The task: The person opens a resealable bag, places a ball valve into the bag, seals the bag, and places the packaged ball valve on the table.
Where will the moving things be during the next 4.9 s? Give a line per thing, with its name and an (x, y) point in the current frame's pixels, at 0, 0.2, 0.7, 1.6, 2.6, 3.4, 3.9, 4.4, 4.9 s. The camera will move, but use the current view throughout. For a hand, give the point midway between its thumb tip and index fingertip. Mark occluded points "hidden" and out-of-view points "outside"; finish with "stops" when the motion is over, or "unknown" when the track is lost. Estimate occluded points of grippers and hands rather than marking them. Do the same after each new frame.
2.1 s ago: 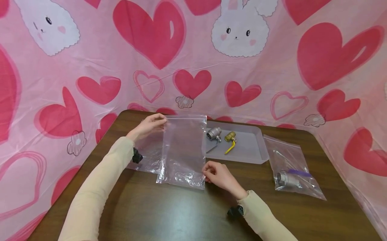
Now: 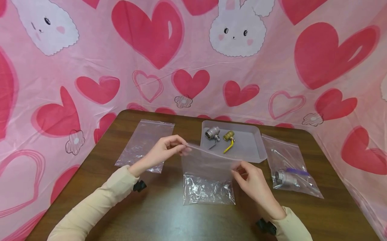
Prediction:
clear resealable plastic bag: (209, 176) (210, 177) (210, 178) (211, 183) (211, 187) stops
left hand: (186, 148) (188, 148) (190, 153) (196, 162) (200, 168) (203, 171) (203, 172) (208, 172) (208, 173)
right hand: (233, 174) (233, 173) (237, 170) (234, 170) (226, 181) (218, 175) (221, 180) (223, 174) (220, 174)

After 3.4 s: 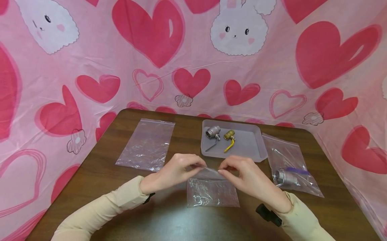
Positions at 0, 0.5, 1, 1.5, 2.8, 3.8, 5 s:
clear resealable plastic bag: (212, 186) (210, 187) (210, 187) (210, 186) (208, 186) (207, 187) (204, 190)
left hand: (205, 170) (205, 171) (210, 172) (209, 173) stops

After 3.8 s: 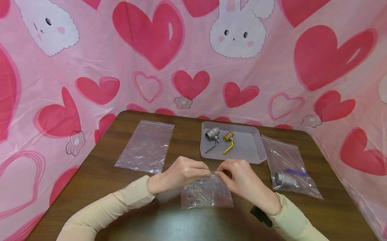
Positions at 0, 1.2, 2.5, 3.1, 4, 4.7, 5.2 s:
left hand: (210, 178) (209, 177) (209, 175) (206, 172) (205, 175) (203, 175) (200, 175)
right hand: (217, 176) (216, 181) (226, 180) (228, 180) (231, 179) (233, 177) (235, 176)

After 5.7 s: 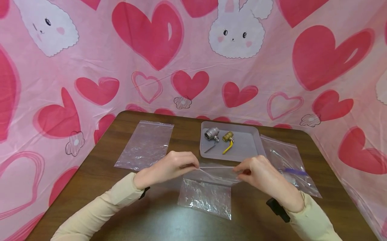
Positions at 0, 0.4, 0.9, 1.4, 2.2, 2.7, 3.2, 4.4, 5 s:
left hand: (198, 171) (197, 172) (194, 174) (200, 173) (204, 171) (204, 171) (205, 171) (207, 172) (207, 173)
right hand: (235, 175) (236, 174) (236, 173) (232, 176) (232, 176) (233, 167) (239, 153) (236, 137) (234, 138)

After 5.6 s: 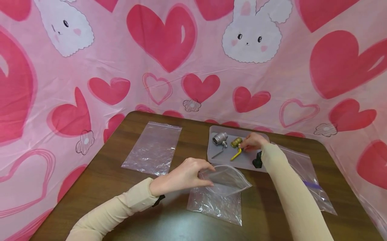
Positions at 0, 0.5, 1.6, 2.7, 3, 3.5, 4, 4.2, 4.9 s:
brass ball valve with yellow handle: (237, 145) (237, 144) (234, 145) (233, 140) (233, 140) (233, 137) (232, 139) (232, 140) (229, 156)
right hand: (242, 148) (241, 148) (238, 147) (237, 141) (236, 139) (236, 137) (237, 139) (238, 140) (233, 155)

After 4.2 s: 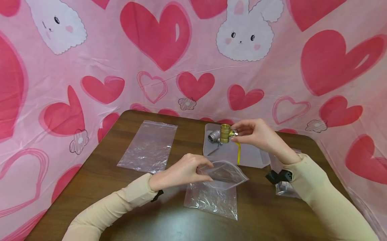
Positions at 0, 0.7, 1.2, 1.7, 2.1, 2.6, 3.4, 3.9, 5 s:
brass ball valve with yellow handle: (227, 135) (223, 149) (222, 154) (219, 164) (218, 170) (218, 170) (217, 173) (216, 173) (211, 186)
left hand: (213, 176) (214, 172) (214, 171) stops
right hand: (233, 136) (229, 151) (228, 157) (225, 165) (223, 171) (222, 172) (221, 174) (216, 178) (220, 176)

